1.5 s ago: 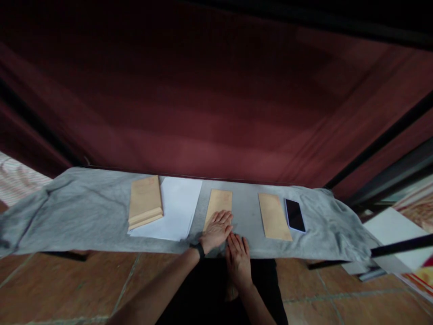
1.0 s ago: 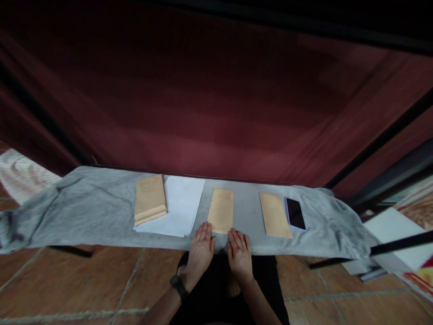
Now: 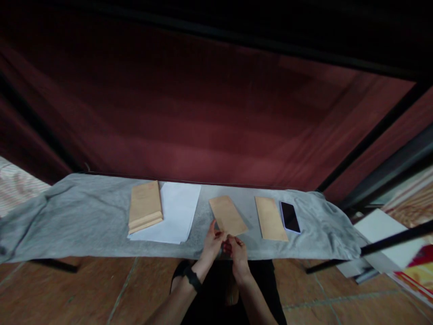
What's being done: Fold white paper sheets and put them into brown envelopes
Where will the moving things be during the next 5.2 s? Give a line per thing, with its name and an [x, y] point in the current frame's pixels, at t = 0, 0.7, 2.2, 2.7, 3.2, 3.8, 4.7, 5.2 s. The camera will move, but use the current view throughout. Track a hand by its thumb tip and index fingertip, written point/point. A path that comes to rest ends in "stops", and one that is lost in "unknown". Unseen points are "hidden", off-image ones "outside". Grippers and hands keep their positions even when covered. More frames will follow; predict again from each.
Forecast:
left hand: [223, 232]/[217, 219] [218, 227]/[220, 217] [232, 222]/[233, 212] [232, 235]/[234, 223] [231, 258]/[232, 235] [226, 263]/[226, 239] [216, 260]/[216, 237] [203, 243]/[213, 237]
right hand: [230, 233]/[227, 241] [231, 246]/[229, 232] [231, 245]/[229, 232] [235, 247]/[230, 235] [236, 249]/[230, 236] [224, 246]/[221, 233] [232, 249]/[232, 234] [235, 244]/[233, 235]

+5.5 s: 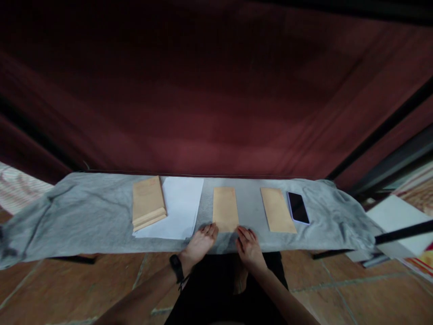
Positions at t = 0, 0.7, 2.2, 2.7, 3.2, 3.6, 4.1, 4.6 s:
left hand: [207, 236]/[218, 231] [225, 248]/[229, 231] [226, 242]/[229, 227] [232, 217]/[234, 203] [238, 203]/[236, 193] [237, 208]/[236, 197] [237, 215]/[235, 203] [231, 229]/[236, 218]
right hand: [239, 241]/[235, 231] [231, 204]/[231, 196] [231, 233]/[230, 218] [232, 241]/[231, 226] [239, 239]/[232, 230] stops

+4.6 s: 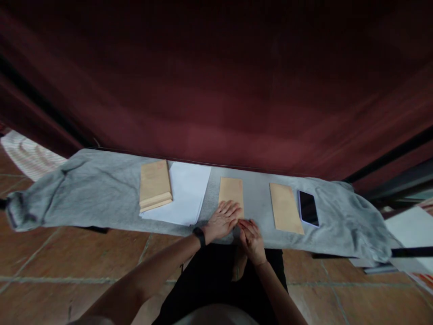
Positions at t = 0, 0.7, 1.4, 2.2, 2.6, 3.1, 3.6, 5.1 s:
left hand: [236, 221]/[242, 211] [228, 247]/[234, 226] [224, 244]/[229, 224] [221, 242]/[227, 223] [220, 242]/[226, 223] [221, 242]/[227, 223] [222, 241]/[227, 223] [242, 204]/[242, 192]
right hand: [242, 232]/[236, 224] [243, 234]/[238, 226] [234, 230]/[236, 215] [228, 213]/[231, 201] [230, 196]/[235, 187] [230, 202]/[236, 192] [232, 213]/[236, 200] [233, 234]/[232, 221]

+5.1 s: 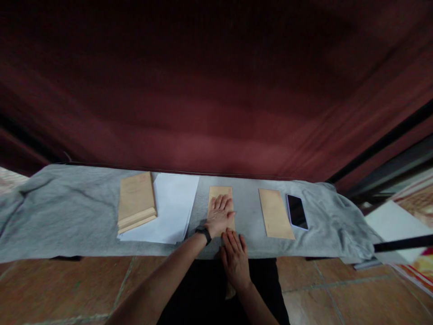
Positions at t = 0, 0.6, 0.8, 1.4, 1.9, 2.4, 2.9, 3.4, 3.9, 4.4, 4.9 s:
brown envelope: [221, 210] [221, 210] [221, 210] [221, 210] [221, 210] [221, 210] [220, 209] [219, 195] [216, 213] [219, 211] [219, 212]
left hand: [233, 213]/[232, 201] [224, 236]/[230, 224] [224, 253]/[228, 232] [219, 262]/[224, 238] [211, 259]/[215, 237] [210, 257]/[215, 238] [217, 237]/[220, 232] [216, 212]/[221, 221] [218, 233]/[220, 237] [219, 232]/[222, 242] [232, 231]/[232, 217]
right hand: [224, 249]/[222, 234] [228, 250]/[224, 235] [226, 251]/[224, 236] [232, 253]/[228, 238] [238, 251]/[234, 237] [218, 248]/[217, 233] [235, 231]/[233, 226] [238, 227]/[235, 217] [227, 248]/[223, 234] [227, 251]/[224, 236] [229, 251]/[220, 241]

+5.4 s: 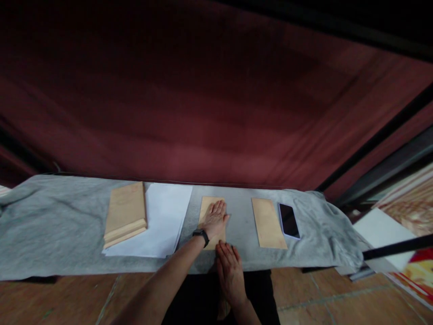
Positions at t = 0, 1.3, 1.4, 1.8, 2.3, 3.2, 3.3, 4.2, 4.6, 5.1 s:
left hand: [227, 216]/[228, 204] [214, 276]/[217, 249] [213, 277]/[216, 249] [209, 277]/[211, 248] [203, 272]/[205, 246] [207, 273]/[208, 251] [206, 272]/[206, 250] [207, 267]/[213, 249] [200, 263]/[201, 246] [200, 243]/[197, 228]
right hand: [222, 263]/[216, 248] [214, 268]/[214, 250] [214, 268]/[213, 251] [219, 267]/[218, 250] [223, 266]/[224, 248] [219, 265]/[217, 249] [221, 264]/[219, 248] [216, 266]/[215, 249] [222, 265]/[220, 249] [220, 259]/[219, 245]

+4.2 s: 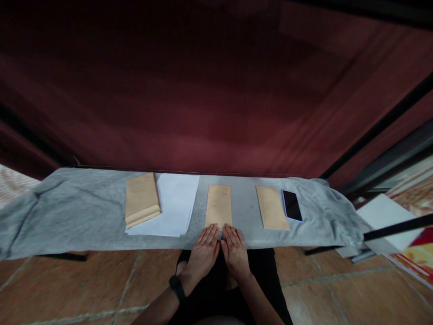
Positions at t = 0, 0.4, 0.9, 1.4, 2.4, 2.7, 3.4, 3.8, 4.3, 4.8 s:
brown envelope: [219, 207] [219, 207] [219, 206] [233, 207] [228, 208] stops
left hand: [216, 244]/[221, 230] [210, 241]/[210, 227] [209, 224]/[206, 212] [224, 223]/[218, 210] [232, 222]/[233, 210] [237, 208]/[235, 198] [239, 209]/[240, 200] [238, 220]/[240, 210] [233, 251]/[236, 231] [229, 255]/[232, 233]
right hand: [224, 243]/[222, 229] [229, 242]/[227, 229] [228, 237]/[226, 226] [233, 223]/[230, 231] [233, 241]/[231, 228] [233, 241]/[232, 227] [233, 241]/[232, 227] [235, 243]/[234, 229] [240, 244]/[235, 232] [237, 245]/[235, 231]

